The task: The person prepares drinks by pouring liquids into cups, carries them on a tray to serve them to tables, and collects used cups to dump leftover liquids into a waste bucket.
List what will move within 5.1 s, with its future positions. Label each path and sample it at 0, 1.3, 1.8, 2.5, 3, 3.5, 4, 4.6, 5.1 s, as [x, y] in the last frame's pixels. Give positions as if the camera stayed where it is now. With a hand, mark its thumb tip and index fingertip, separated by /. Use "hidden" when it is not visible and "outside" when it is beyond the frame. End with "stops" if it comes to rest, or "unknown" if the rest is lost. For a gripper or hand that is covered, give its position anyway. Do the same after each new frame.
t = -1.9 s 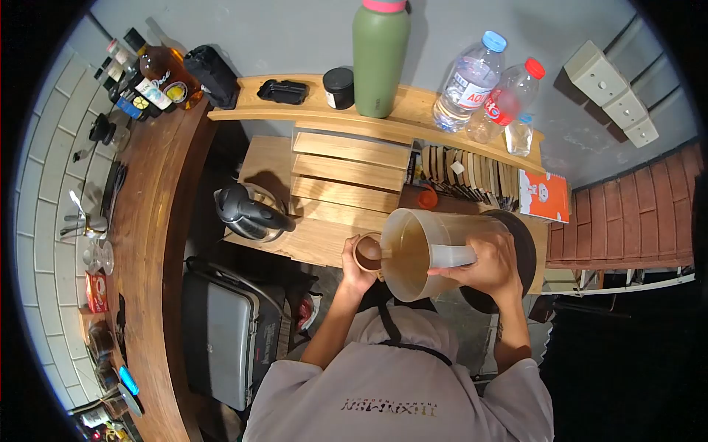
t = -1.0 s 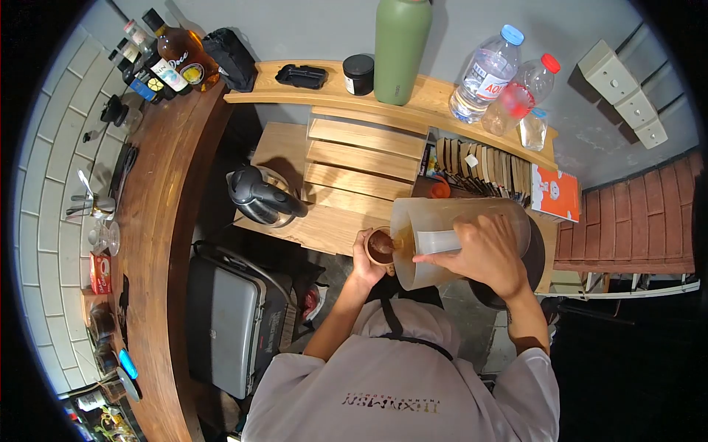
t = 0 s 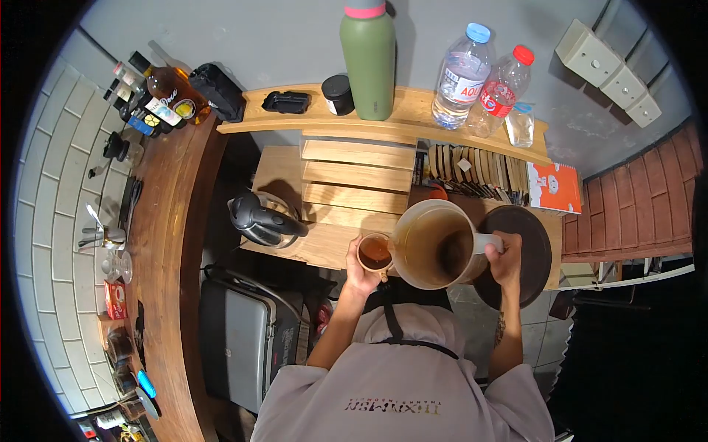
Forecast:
translucent plastic pitcher: [439, 246] [442, 229] [442, 229] [442, 229] [442, 229] [442, 229] [442, 229] hidden hidden
brown ceramic cup: [374, 253] [408, 295] [479, 295] [508, 256] [510, 257] [526, 277] [566, 336] [594, 392] [609, 406]
round dark serving tray: [513, 257] [513, 257] [513, 257] [515, 258] [510, 258] [527, 277] [567, 335] [596, 394] [612, 406]
left hand: [357, 236]/[379, 236] [401, 282]/[429, 275] [482, 284]/[494, 278] [479, 272]/[474, 257] [475, 261]/[464, 245] [500, 262]/[487, 252] [572, 299]/[571, 288] [615, 364]/[615, 355] [629, 384]/[630, 379]
right hand: [479, 249]/[492, 252] [484, 282]/[488, 281] [497, 311]/[507, 276] [516, 269]/[532, 244] [543, 273]/[548, 271] [557, 303]/[555, 304] [564, 377]/[560, 378] [576, 429]/[572, 430] [589, 434]/[587, 433]

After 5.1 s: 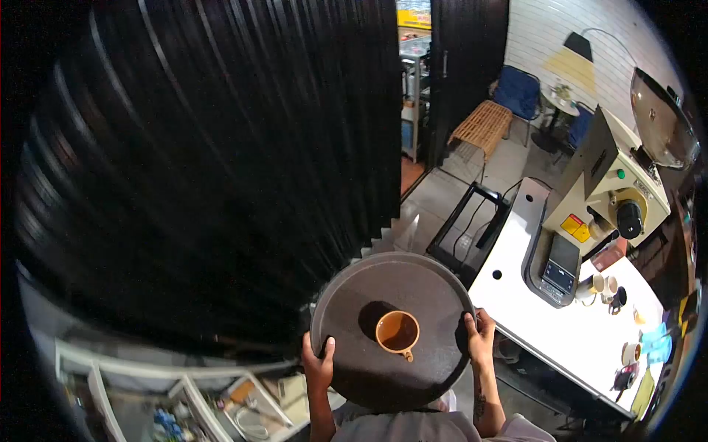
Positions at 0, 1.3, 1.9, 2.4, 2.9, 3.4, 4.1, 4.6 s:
brown ceramic cup: [397, 333] [452, 142] [496, 111] [521, 105] [540, 100] [551, 92] [556, 88] [552, 79]
round dark serving tray: [393, 329] [451, 155] [493, 121] [519, 114] [539, 108] [549, 98] [556, 94] [551, 85]
left hand: [331, 340]/[320, 335] [431, 119]/[429, 119] [480, 92]/[478, 93] [506, 90]/[503, 90] [524, 84]/[521, 87] [537, 75]/[536, 81] [543, 76]/[540, 82] [539, 70]/[538, 76]
right hand: [468, 315]/[468, 320] [490, 164]/[489, 169] [520, 127]/[520, 129] [545, 117]/[545, 120] [562, 110]/[562, 112] [568, 102]/[568, 104] [572, 93]/[573, 94] [566, 82]/[566, 84]

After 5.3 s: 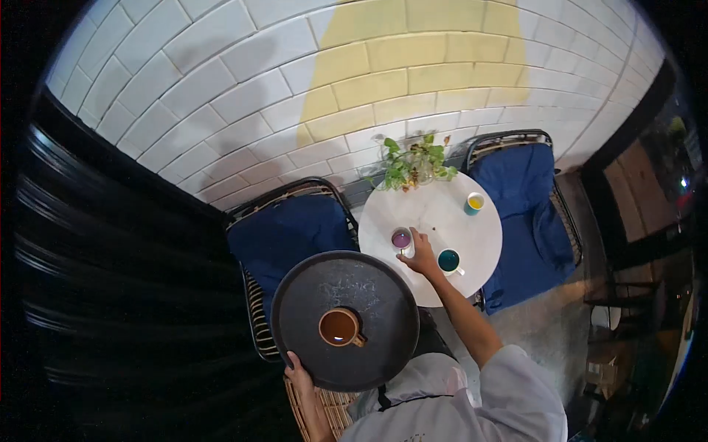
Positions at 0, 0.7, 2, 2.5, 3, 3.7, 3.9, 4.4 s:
brown ceramic cup: [340, 327] [374, 305] [394, 284] [391, 269] [395, 232] stops
round dark serving tray: [345, 320] [379, 295] [392, 289] [374, 308] [368, 325] [380, 309] [386, 302] [399, 299]
white mug with gold handle: [402, 240] [447, 220] [463, 232] [463, 232] [463, 232] [463, 232] [462, 232] [500, 237]
left hand: [289, 352]/[296, 352] [334, 328]/[336, 332] [348, 328]/[353, 326] [339, 348]/[344, 350] [340, 370]/[346, 375] [343, 346]/[345, 354] [345, 334]/[345, 347] [345, 324]/[340, 330]
right hand: [399, 255]/[411, 229] [444, 231]/[449, 207] [405, 305]/[384, 265] [402, 282]/[382, 249] [400, 244]/[390, 217] [420, 234]/[421, 207] [453, 240]/[458, 216] [489, 250]/[504, 219]

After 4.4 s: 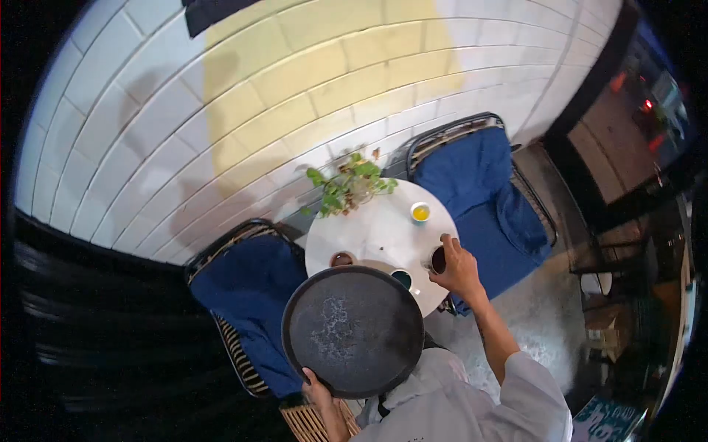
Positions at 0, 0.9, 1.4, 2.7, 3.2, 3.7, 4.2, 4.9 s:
round dark serving tray: [353, 331] [513, 406] [584, 407] [615, 303] [603, 302] [603, 300] [605, 301] [633, 368]
white mug with gold handle: [439, 260] outside [605, 431] [636, 299] [609, 297] [609, 299] [628, 301] [647, 370]
left hand: [302, 368]/[305, 369] [481, 395]/[463, 383] [582, 388]/[571, 387] [618, 290]/[605, 300] [602, 289]/[592, 301] [602, 286]/[591, 298] [605, 285]/[590, 292] [643, 339]/[635, 338]
right hand: [433, 273]/[444, 237] outside/[552, 437] [592, 439]/[587, 441] [634, 305]/[630, 311] [612, 297]/[612, 302] [614, 298]/[613, 302] [628, 307]/[624, 308] [642, 377]/[637, 380]

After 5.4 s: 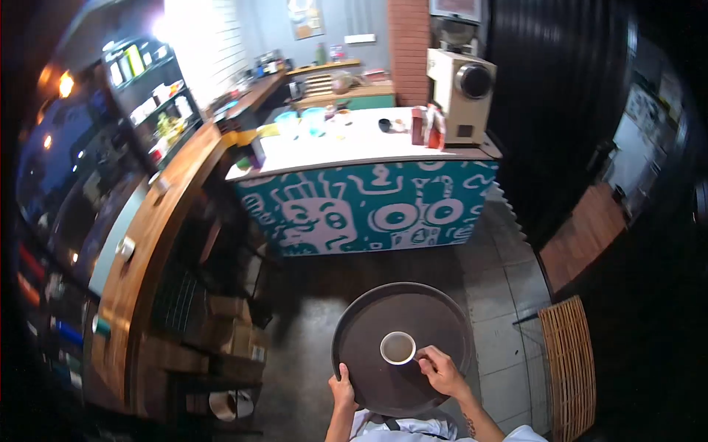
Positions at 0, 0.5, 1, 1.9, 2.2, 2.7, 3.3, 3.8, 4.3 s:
round dark serving tray: [402, 349] [471, 258] [534, 207] [540, 138] [524, 129] [497, 104] [456, 92] [423, 84] [383, 90]
white mug with gold handle: [398, 348] [467, 262] [529, 211] [541, 140] [526, 129] [498, 104] [457, 91] [422, 84] [381, 91]
left hand: [342, 363]/[351, 365] [423, 245]/[425, 259] [499, 191]/[497, 203] [521, 128]/[521, 136] [509, 120]/[512, 126] [485, 103]/[489, 109] [447, 89]/[450, 93] [418, 87]/[419, 91] [376, 92]/[377, 97]
right hand: [421, 362]/[420, 362] [523, 271]/[516, 274] [568, 229]/[561, 237] [566, 145]/[565, 154] [544, 130]/[545, 140] [511, 99]/[511, 105] [469, 88]/[469, 92] [430, 80]/[428, 82] [392, 89]/[390, 90]

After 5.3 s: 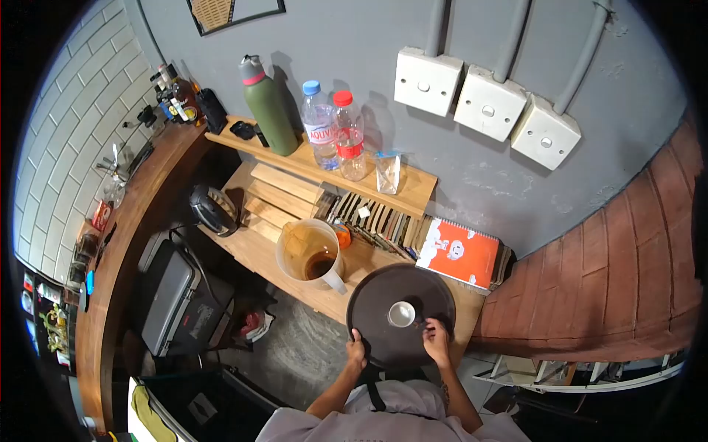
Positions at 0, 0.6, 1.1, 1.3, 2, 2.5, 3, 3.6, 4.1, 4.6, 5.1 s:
white mug with gold handle: [402, 315] [401, 311] [302, 399] outside outside outside outside outside outside outside hidden
left hand: [354, 327]/[361, 332] [351, 349]/[346, 351] [302, 434]/[290, 426] outside outside outside unknown
right hand: [429, 330]/[432, 318] [406, 323]/[408, 330] [320, 401]/[326, 398] outside outside outside outside outside outside outside outside

